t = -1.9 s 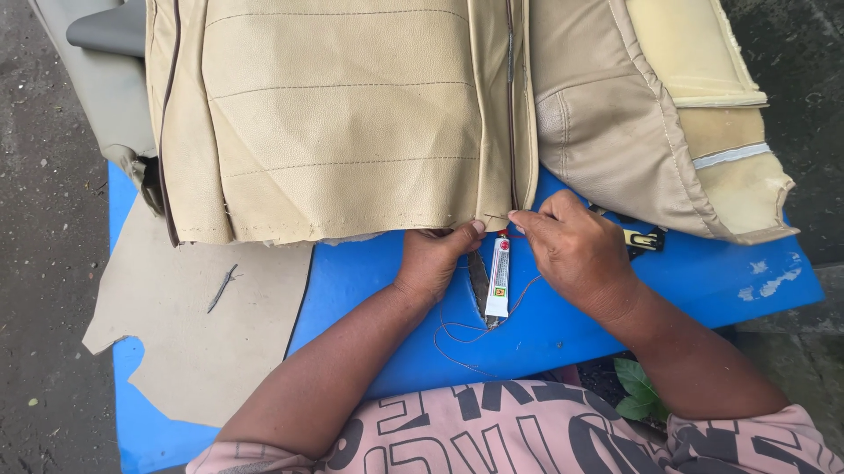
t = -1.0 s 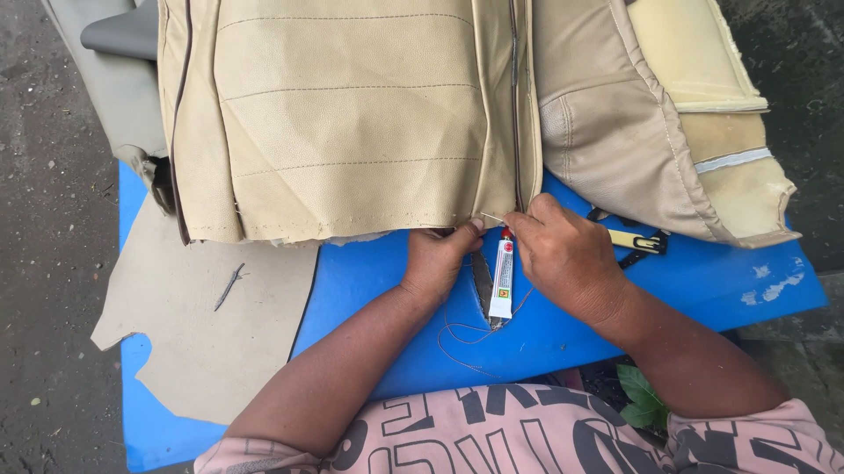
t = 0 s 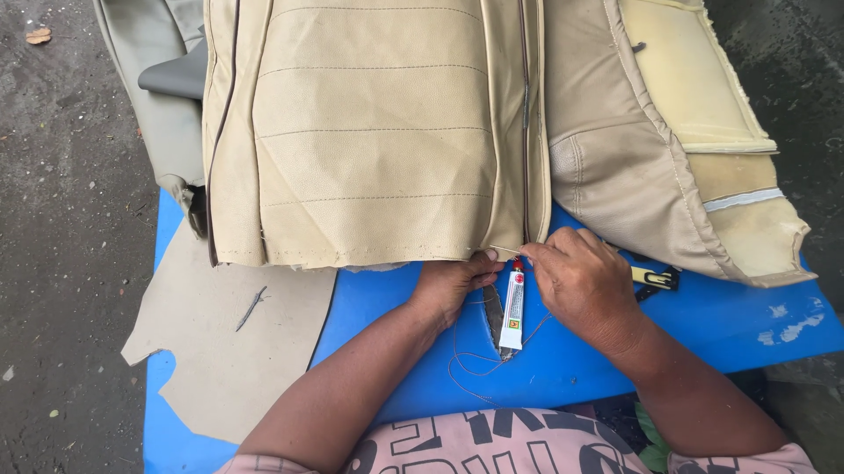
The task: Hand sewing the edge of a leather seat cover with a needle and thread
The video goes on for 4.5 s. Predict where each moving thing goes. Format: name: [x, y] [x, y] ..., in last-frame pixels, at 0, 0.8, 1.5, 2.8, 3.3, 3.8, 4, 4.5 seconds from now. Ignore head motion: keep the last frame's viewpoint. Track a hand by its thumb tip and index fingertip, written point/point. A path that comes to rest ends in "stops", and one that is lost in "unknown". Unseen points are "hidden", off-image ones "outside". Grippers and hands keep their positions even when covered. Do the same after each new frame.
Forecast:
left hand: [500, 254]/[494, 251] [496, 252]/[485, 244] [494, 254]/[491, 254] [504, 255]/[496, 259] [484, 258]/[493, 263] stops
right hand: [537, 252]/[531, 253] [534, 253]/[527, 256] [545, 251]/[532, 254] [533, 245]/[524, 247] [527, 251]/[520, 249] [521, 256]/[516, 252] [520, 257]/[514, 254] [507, 261]/[504, 256]

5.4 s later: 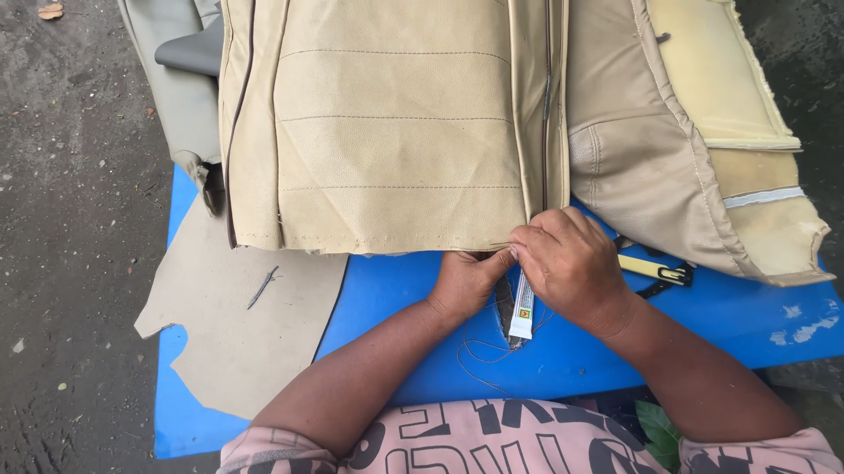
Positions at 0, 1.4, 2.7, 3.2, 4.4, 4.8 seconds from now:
sewing needle with thread: [502, 246] [508, 258] outside [553, 245] [519, 246] [516, 243]
left hand: [519, 247]/[517, 225] [499, 241]/[506, 248] [495, 230]/[507, 246] [509, 253]/[510, 262] [485, 238]/[495, 251] [487, 234]/[495, 247]
right hand: [513, 236]/[513, 233] [515, 256]/[528, 258] outside [580, 242]/[558, 235] [522, 238]/[518, 237] [522, 238]/[519, 232]

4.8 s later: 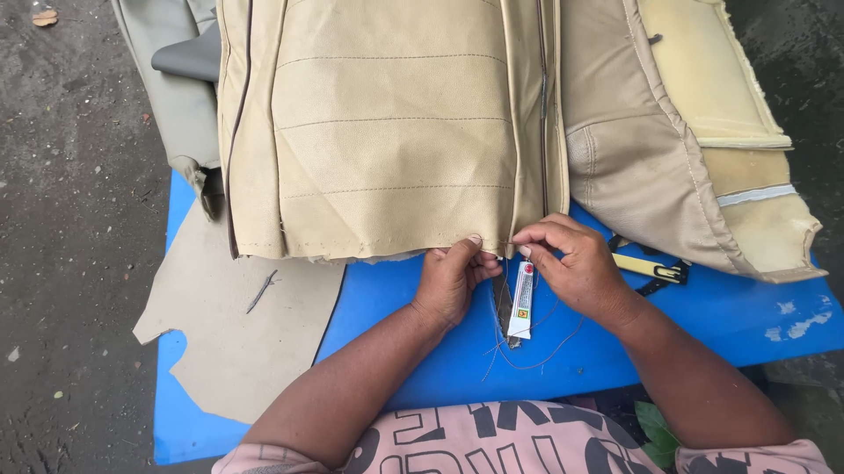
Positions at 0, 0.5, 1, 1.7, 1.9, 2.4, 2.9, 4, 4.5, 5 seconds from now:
sewing needle with thread: [512, 245] [475, 237] [460, 414] [489, 263] [471, 357] [492, 396] [480, 265] [495, 240] [498, 240] [486, 241]
left hand: [483, 237]/[491, 249] [493, 238]/[491, 231] [487, 236]/[500, 240] [482, 230]/[499, 246] [483, 231]/[499, 246] [480, 231]/[491, 240] [464, 235]/[485, 255] [485, 257]/[487, 254] [489, 249]/[490, 251] [488, 250]/[490, 253]
right hand: [517, 240]/[515, 234] [488, 233]/[492, 232] [465, 411]/[469, 420] [498, 262]/[506, 276] [471, 351]/[486, 362] [496, 395]/[512, 391] [486, 264]/[491, 263] [532, 237]/[514, 237] [536, 244]/[514, 240] [513, 239]/[495, 240]

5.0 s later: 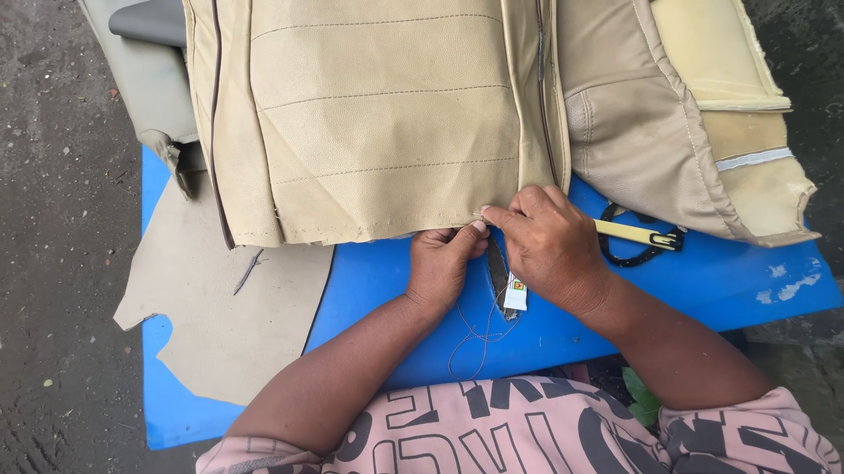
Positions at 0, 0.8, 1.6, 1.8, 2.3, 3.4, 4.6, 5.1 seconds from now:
sewing needle with thread: [481, 216] [453, 211] [405, 363] [434, 358] [522, 230] [508, 265] [477, 384] [506, 334]
left hand: [483, 224]/[484, 228] [461, 214]/[470, 225] [469, 215]/[475, 221] [471, 216]/[480, 224] [475, 237]/[476, 249] [451, 274]/[452, 277] [472, 274]/[479, 264] [468, 269]/[459, 259]
right hand: [508, 213]/[490, 214] [479, 215]/[483, 206] [416, 353]/[420, 363] [450, 342]/[449, 355] [536, 226]/[521, 220] [531, 265]/[519, 271] [477, 396]/[474, 389] [516, 322]/[486, 324]

